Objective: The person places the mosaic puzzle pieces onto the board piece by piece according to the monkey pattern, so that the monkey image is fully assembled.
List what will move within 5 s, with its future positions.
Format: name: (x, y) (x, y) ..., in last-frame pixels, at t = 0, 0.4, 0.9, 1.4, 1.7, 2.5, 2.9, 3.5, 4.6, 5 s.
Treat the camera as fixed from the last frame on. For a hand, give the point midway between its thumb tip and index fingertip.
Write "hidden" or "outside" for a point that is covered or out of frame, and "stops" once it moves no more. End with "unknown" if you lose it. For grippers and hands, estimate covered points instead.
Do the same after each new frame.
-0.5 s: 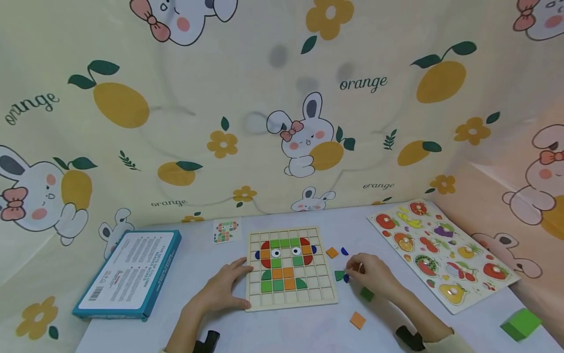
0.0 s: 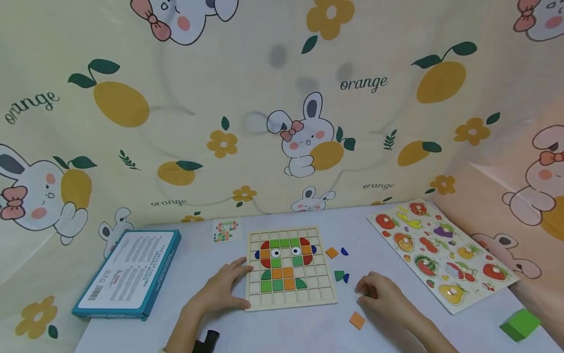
green square tile: (369, 294) (370, 294) (368, 296) (311, 288) (284, 293) (278, 299) stops
orange square tile: (357, 321) (357, 321) (357, 321) (357, 321) hidden hidden hidden (356, 320) (334, 309) (293, 290)
right hand: (361, 295) (365, 296) (368, 297) (316, 287) (288, 292) (282, 296) (293, 292) (358, 322) (334, 311) (297, 288)

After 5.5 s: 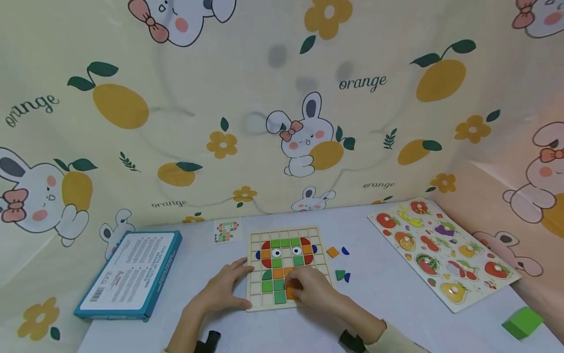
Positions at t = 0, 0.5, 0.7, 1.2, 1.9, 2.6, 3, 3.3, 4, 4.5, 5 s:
orange square tile: (333, 252) (333, 252) (333, 252) (333, 252) (332, 251) (334, 251) (332, 245) (289, 267) (266, 299) stops
right hand: (293, 290) (293, 293) (294, 295) (331, 245) (334, 250) (336, 253) (328, 248) (294, 265) (268, 297) stops

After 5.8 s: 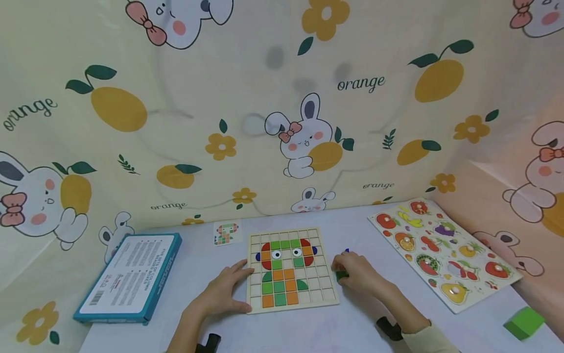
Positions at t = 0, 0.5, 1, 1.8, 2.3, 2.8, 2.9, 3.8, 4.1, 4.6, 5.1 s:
green quarter-circle tile: (341, 276) (339, 277) (301, 263) (254, 300) stops
right hand: (340, 278) (342, 278) (307, 266) (256, 301) (260, 302) (263, 302) (262, 302) (352, 281) (354, 283) (356, 286) (343, 280)

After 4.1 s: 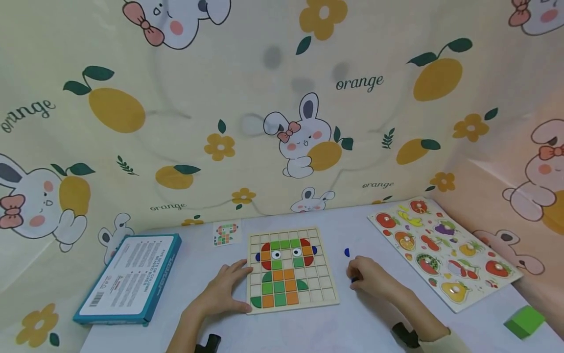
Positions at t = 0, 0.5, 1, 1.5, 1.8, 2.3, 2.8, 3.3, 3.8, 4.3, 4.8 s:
blue semicircle tile: (353, 279) (350, 284) (338, 280) (301, 264) (260, 282) (256, 289) (257, 292) (254, 290) stops
right hand: (354, 283) (356, 286) (343, 280) (303, 268) (267, 282) (259, 287) (261, 291) (263, 291) (266, 283) (343, 248) (351, 251)

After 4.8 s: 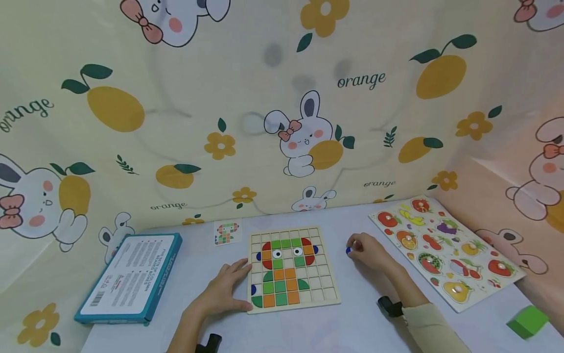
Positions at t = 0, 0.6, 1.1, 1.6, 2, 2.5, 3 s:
blue semicircle tile: (348, 250) (328, 241) (278, 253) (260, 269) (258, 276) stops
right hand: (353, 250) (331, 241) (284, 251) (264, 268) (259, 274) (265, 277) (262, 279)

